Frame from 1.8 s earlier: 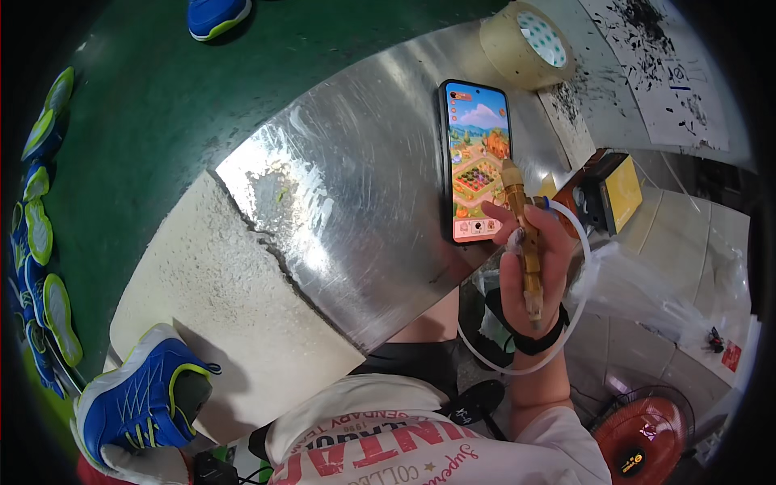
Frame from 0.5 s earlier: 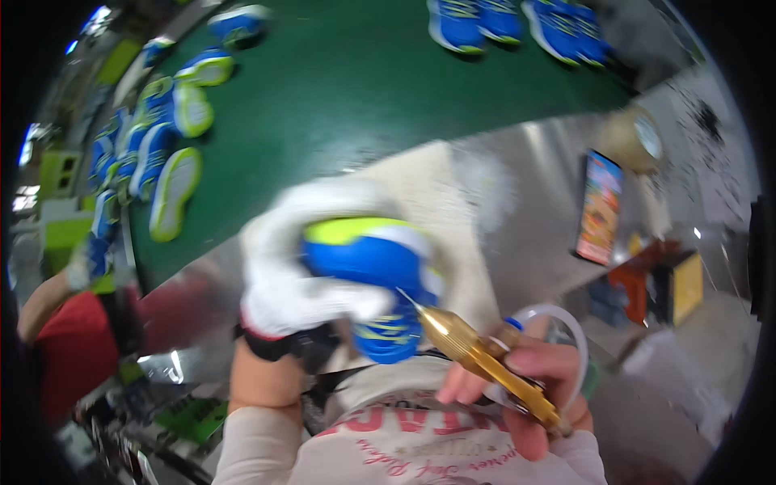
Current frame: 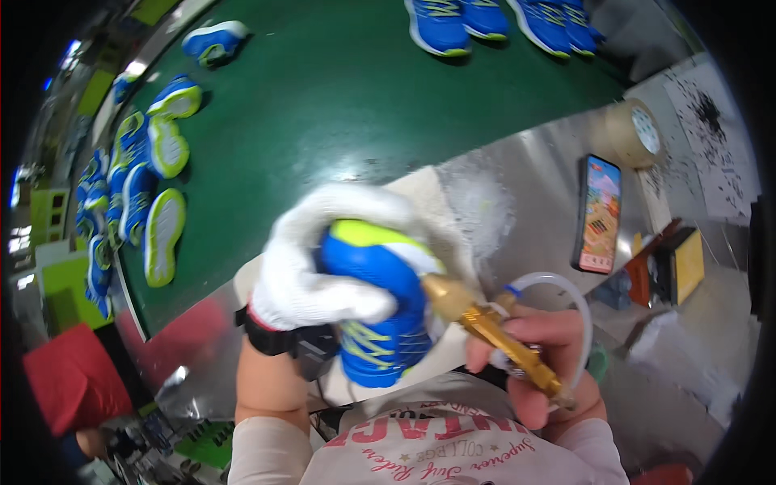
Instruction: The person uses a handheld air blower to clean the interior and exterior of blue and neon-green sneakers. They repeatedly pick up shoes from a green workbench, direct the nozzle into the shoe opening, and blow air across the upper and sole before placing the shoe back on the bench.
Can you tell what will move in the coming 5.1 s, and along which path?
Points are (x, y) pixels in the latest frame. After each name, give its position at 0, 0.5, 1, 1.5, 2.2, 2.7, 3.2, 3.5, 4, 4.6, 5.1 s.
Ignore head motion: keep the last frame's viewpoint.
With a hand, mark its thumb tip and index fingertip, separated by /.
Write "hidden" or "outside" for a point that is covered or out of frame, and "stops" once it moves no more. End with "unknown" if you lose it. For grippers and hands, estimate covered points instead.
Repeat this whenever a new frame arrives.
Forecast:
brass air blower gun with hose: (491, 333) (443, 362) (474, 339) (451, 403) (570, 375) (573, 340) (529, 245) (538, 245) (526, 255) (515, 360) (447, 383)
blue and neon-green sneaker: (378, 303) (312, 293) (311, 322) (359, 330) (429, 286) (405, 241) (417, 32) (435, 34) stops
blue and neon-green sneaker: (164, 236) (164, 236) (164, 236) (164, 236) (164, 236) (164, 236) (164, 236) (164, 236) (245, 247) (343, 307) (347, 353)
left hand: (385, 318)/(390, 208) (244, 232)/(283, 173) (233, 340)/(260, 311) (337, 395)/(383, 369) (530, 339)/(546, 293) (471, 291)/(497, 288) (417, 56)/(420, 79) (182, 169)/(151, 136) (225, 292)/(199, 264) (323, 273)/(285, 227) (367, 382)/(353, 286)
right hand: (528, 444)/(508, 323) (461, 419)/(434, 348) (504, 355)/(455, 342) (439, 431)/(449, 393) (573, 435)/(565, 381) (566, 409)/(574, 327) (545, 263)/(533, 233) (556, 277)/(540, 238) (519, 270)/(520, 240) (507, 395)/(512, 327) (492, 480)/(450, 377)

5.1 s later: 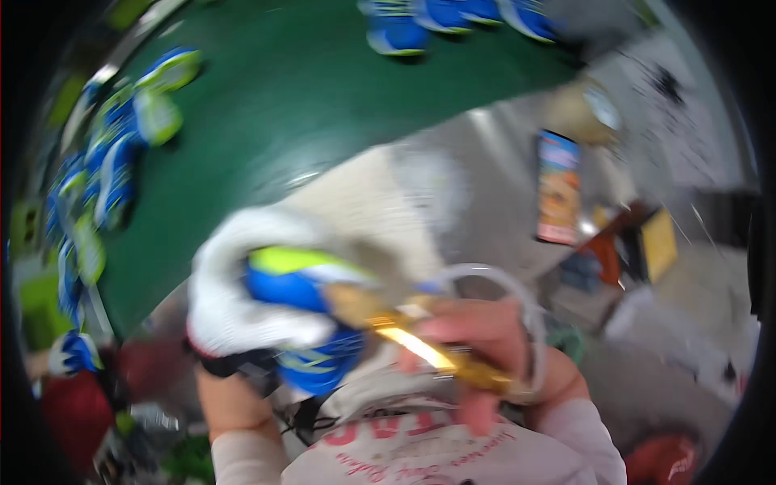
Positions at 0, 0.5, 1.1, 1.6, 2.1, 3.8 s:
brass air blower gun with hose: (412, 339) (382, 356) (409, 334) (404, 391) (503, 370) (460, 265)
blue and neon-green sneaker: (309, 315) (267, 292) (271, 330) (316, 327) (363, 311) (341, 55)
left hand: (329, 343)/(312, 239) (187, 253)/(209, 198) (213, 366)/(234, 346) (298, 389)/(349, 362) (432, 358)/(464, 321) (179, 99)/(172, 87)
right hand: (475, 451)/(413, 326) (389, 398)/(366, 341) (408, 351)/(394, 338) (406, 434)/(397, 383) (524, 411)/(509, 366) (448, 281)/(454, 238)

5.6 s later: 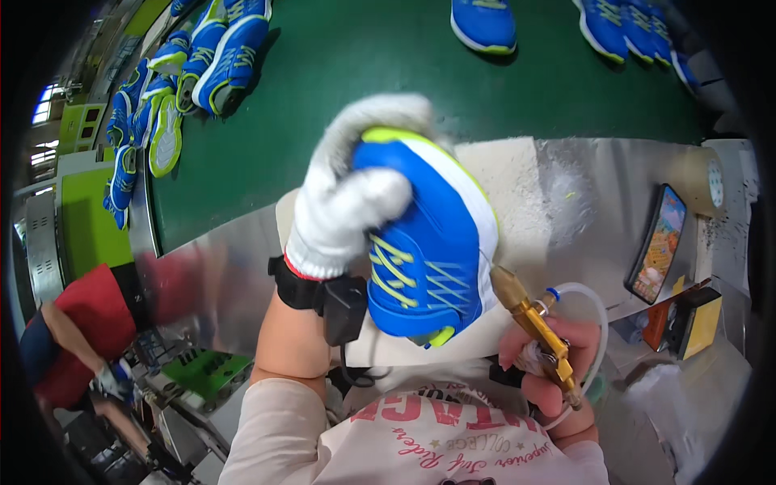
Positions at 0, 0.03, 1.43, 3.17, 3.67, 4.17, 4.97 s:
brass air blower gun with hose: (537, 330) (531, 332) (550, 409) (682, 305) (680, 294) (643, 327) (564, 403)
blue and neon-green sneaker: (427, 236) (420, 235) (490, 332) (479, 17) stops
blue and neon-green sneaker: (230, 63) (230, 63) (230, 63) hidden hidden hidden (471, 363)
left hand: (401, 198)/(417, 118) (381, 185)/(400, 111) (477, 380)/(514, 349) (343, 12)/(334, 3) unknown
right hand: (540, 433)/(547, 323) (536, 431)/(538, 322) (536, 469)/(551, 406) (668, 307)/(692, 291) (668, 296)/(690, 277) (624, 339)/(655, 303) outside/(580, 393)

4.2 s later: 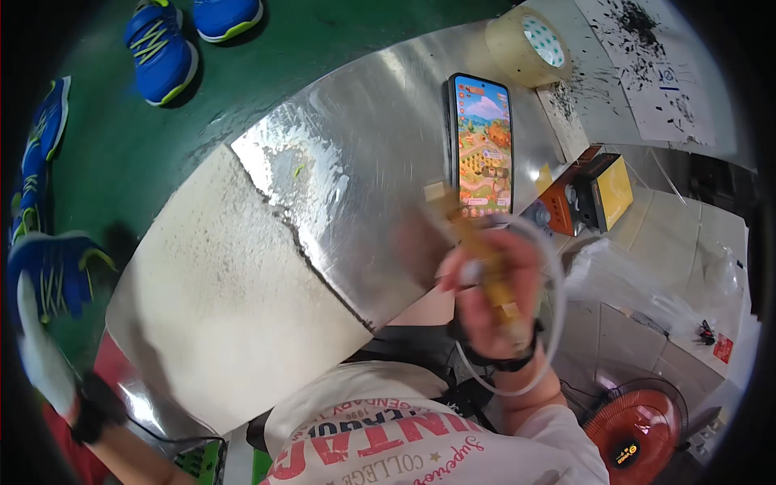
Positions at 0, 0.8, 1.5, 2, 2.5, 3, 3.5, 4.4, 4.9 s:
brass air blower gun with hose: (483, 264) (337, 438) (328, 367) (327, 353) (357, 423) (457, 378) (438, 332) (376, 212) (360, 238)
blue and neon-green sneaker: hidden (144, 476) (145, 349) (209, 363) (231, 390) (280, 390) (186, 283) (140, 60) (140, 60)
blue and neon-green sneaker: hidden (39, 195) (39, 195) (39, 195) (39, 195) (39, 195) (39, 195) (38, 238) (42, 274)
right hand: (461, 291)/(485, 227) outside/(337, 432) (405, 441)/(321, 353) (371, 395)/(327, 348) (372, 471)/(345, 415) (490, 441)/(464, 377) (451, 412)/(442, 314) (386, 252)/(394, 224) (347, 270)/(358, 195)

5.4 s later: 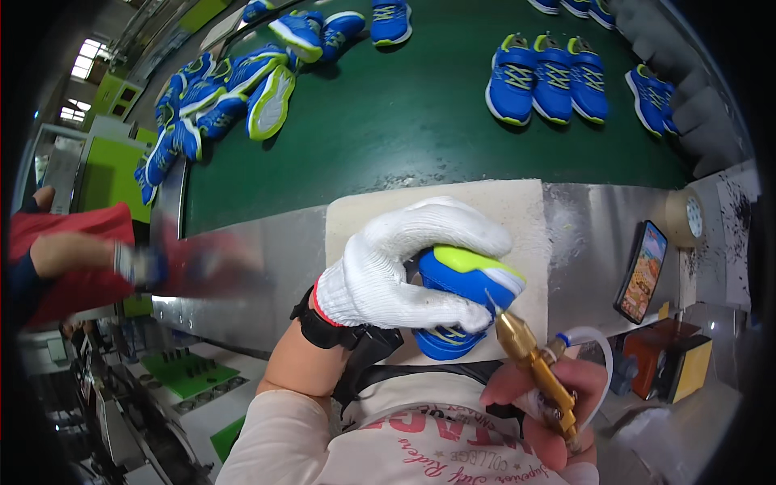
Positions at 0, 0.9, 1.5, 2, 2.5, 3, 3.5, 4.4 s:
brass air blower gun with hose: (537, 370) (530, 326) (519, 336) (550, 402) (589, 376) (593, 330) (591, 279) (571, 289)
blue and neon-green sneaker: (463, 301) (445, 226) (429, 288) (493, 305) (539, 271) (506, 210) (515, 81) (515, 81)
blue and neon-green sneaker: (390, 22) (390, 22) (390, 22) (390, 22) (390, 22) (390, 22) (390, 22) (387, 203)
left hand: (473, 324)/(494, 241) (376, 149)/(407, 137) (363, 325)/(391, 325) (480, 361)/(510, 351) (571, 297)/(594, 297) (525, 246)/(535, 251) (493, 77)/(481, 89) (361, 163)/(354, 142)
right hand: (546, 469)/(557, 365) (556, 389)/(532, 311) (510, 387)/(511, 322) (547, 454)/(547, 389) (563, 432)/(596, 366) (589, 377)/(598, 324) (600, 293)/(586, 271) (561, 304)/(578, 271)

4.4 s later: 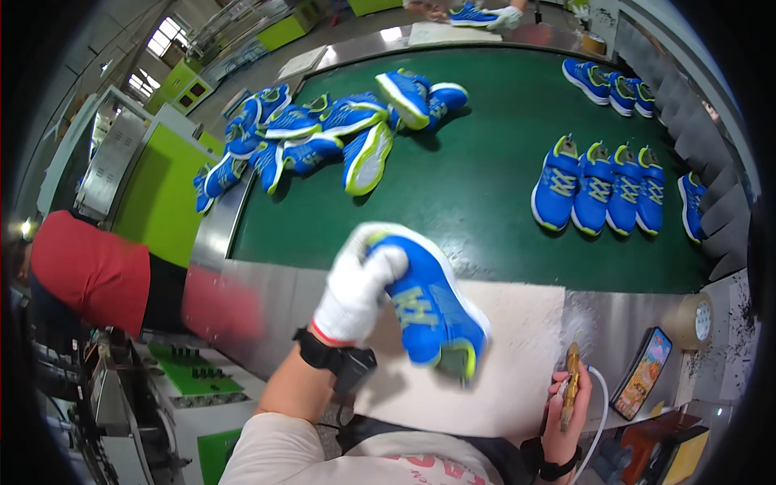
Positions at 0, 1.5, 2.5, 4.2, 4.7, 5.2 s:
brass air blower gun with hose: (571, 382) (527, 419) (565, 475) (590, 373) (541, 433) (535, 425)
blue and neon-green sneaker: (427, 303) (428, 352) (513, 394) (544, 181) stops
blue and neon-green sneaker: (367, 158) (367, 158) (367, 158) (389, 159) (448, 380) (488, 371)
left hand: (411, 258)/(408, 235) (383, 280)/(405, 274) (533, 447)/(562, 422) (376, 174)/(394, 164) (454, 388)/(461, 323) (489, 396)/(526, 339)
right hand: (558, 395)/(581, 367) (547, 451)/(522, 422) outside/(561, 479) (595, 384)/(586, 371) (524, 480)/(552, 416) outside/(547, 421)

